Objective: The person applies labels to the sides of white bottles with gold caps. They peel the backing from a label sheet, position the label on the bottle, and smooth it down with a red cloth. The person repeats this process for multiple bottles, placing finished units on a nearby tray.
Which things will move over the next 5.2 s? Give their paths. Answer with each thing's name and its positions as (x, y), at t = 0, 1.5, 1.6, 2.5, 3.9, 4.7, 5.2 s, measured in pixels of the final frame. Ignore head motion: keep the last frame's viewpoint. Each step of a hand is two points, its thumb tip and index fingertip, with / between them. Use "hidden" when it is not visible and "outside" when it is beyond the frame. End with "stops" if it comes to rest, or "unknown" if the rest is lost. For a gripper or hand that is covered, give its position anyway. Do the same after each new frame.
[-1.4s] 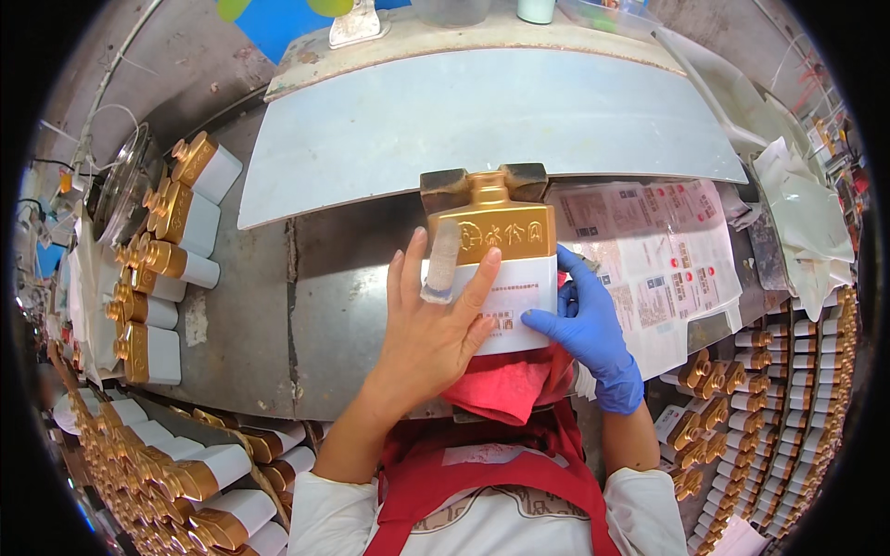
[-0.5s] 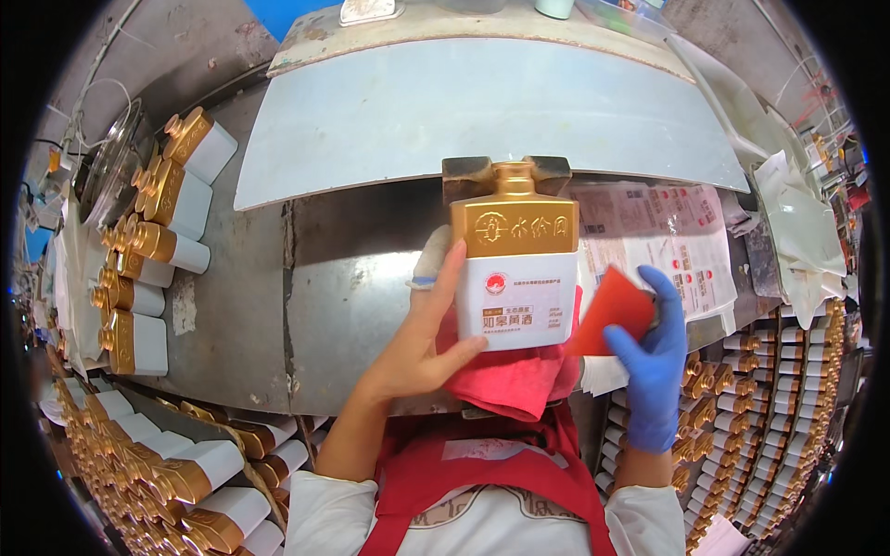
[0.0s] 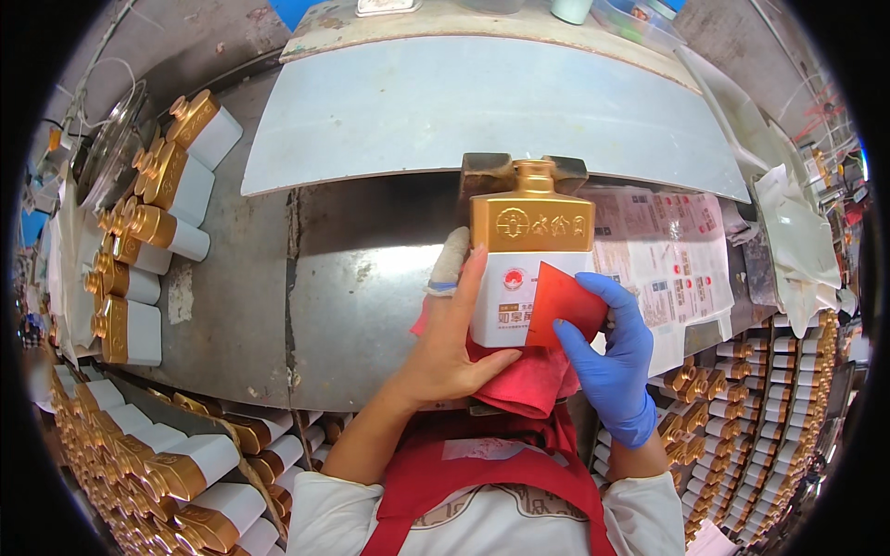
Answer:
red squeegee card: (563, 306) (510, 345) (514, 351) (704, 342) (682, 304) (677, 293) (677, 288)
left hand: (511, 351)/(471, 246) (457, 315)/(422, 236) (453, 317)/(419, 237) (426, 297)/(394, 227) (425, 301)/(395, 243) (413, 298)/(385, 252) (406, 310)/(375, 244)
right hand: (563, 330)/(578, 282) (517, 372)/(508, 359) (521, 392)/(513, 380) (710, 309)/(720, 306) (678, 266)/(676, 258) (668, 255)/(669, 252) (670, 254)/(672, 252)

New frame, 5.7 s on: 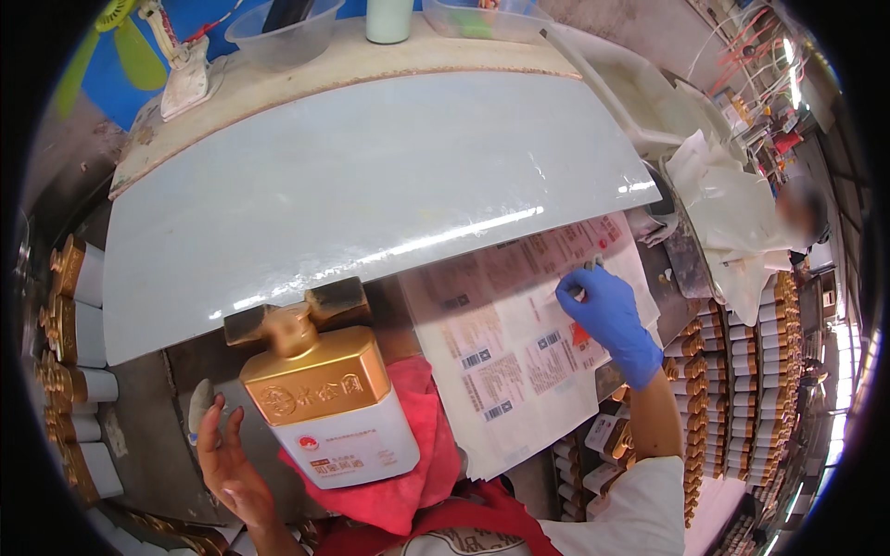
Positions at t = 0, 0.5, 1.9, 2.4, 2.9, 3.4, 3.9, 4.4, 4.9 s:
red squeegee card: (580, 334) (532, 496) (449, 470) (471, 480) (437, 463) (373, 407) (380, 402) stops
small clear decal strip: (558, 296) (463, 484) (393, 476) (392, 466) (366, 462) (300, 354) (302, 342) (303, 338) (310, 338)
left hand: (234, 490)/(210, 408) (439, 498)/(439, 484) (370, 482)/(370, 473) (365, 476)/(365, 466) (349, 470)/(341, 458) (272, 368)/(267, 363) (274, 354)/(267, 347) (273, 347)/(270, 340) (294, 347)/(291, 308)
right hand: (562, 294)/(566, 292) (485, 476)/(483, 461) (412, 476)/(402, 456) (417, 466)/(414, 448) (390, 459)/(389, 445) (330, 345)/(340, 334) (330, 339)/(340, 323) stops

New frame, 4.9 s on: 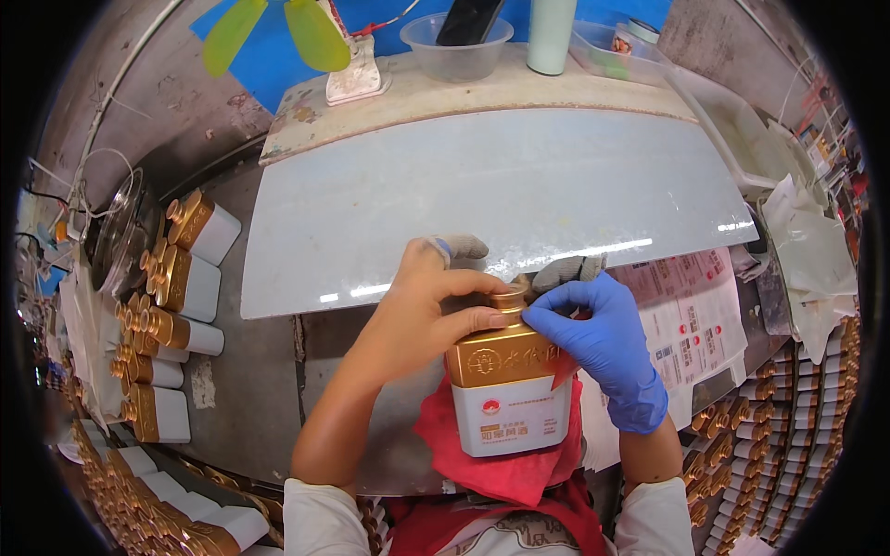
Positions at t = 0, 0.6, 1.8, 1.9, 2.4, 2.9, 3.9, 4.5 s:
white bottle with gold top: (510, 381) (510, 379) (493, 382) (494, 382) (494, 381) (494, 391) (515, 487) (540, 484)
red squeegee card: (563, 370) (564, 367) (547, 431) (545, 436) hidden hidden hidden (641, 504)
left hand: (497, 322)/(499, 289) (492, 323)/(500, 289) (495, 323)/(504, 289) (492, 322)/(504, 290) (494, 267)/(511, 291) (488, 282)/(511, 298) (528, 453)/(537, 431) (517, 490)/(544, 454)
right hand: (533, 317)/(536, 309) (531, 316)/(539, 307) (540, 354)/(527, 286) (546, 344)/(539, 274) (553, 382)/(477, 348) (486, 435)/(475, 357) (546, 501)/(584, 445) (507, 498)/(486, 471)

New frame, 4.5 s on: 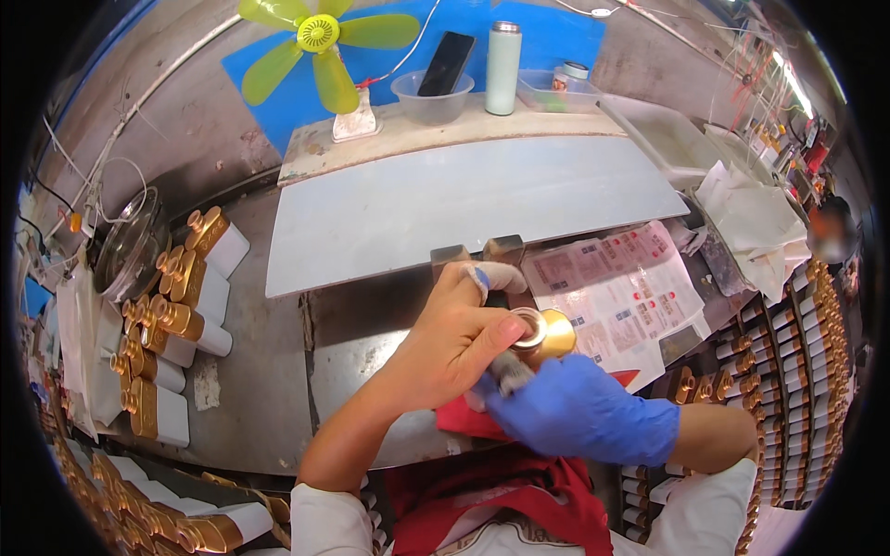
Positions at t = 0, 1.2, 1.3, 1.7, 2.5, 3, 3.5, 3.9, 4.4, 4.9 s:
white bottle with gold top: (531, 350) (729, 520) (724, 529) (683, 546) hidden hidden hidden hidden hidden hidden
red squeegee card: (624, 378) (714, 540) (708, 547) (676, 553) (671, 493) (651, 398) (642, 437) (638, 424) (647, 405) (563, 375)
white bottle with gold top: (196, 328) (196, 328) (196, 328) (196, 328) (196, 328) (190, 343) (275, 373) (487, 326) (491, 321) (493, 316)
clear label with barcode: hidden hidden hidden hidden (624, 329) (624, 329) (634, 368) (638, 373) (618, 375) (503, 368)
left hand: (513, 327)/(528, 331) (526, 276)/(518, 265) (522, 268)/(514, 264) (401, 277)/(404, 271) (210, 318)/(171, 335) (186, 335)/(176, 352) (220, 394)/(231, 376) (453, 322)/(447, 306) (470, 325)/(449, 294) (493, 372)/(484, 363)
right hand: (510, 399)/(488, 371) (741, 523)/(737, 529) (737, 530)/(732, 536) (693, 551)/(690, 553) (747, 449)/(742, 451) (648, 350)/(640, 335) (656, 398)/(662, 380) (654, 384)/(654, 387) (630, 371)/(635, 361) (530, 355)/(533, 346)

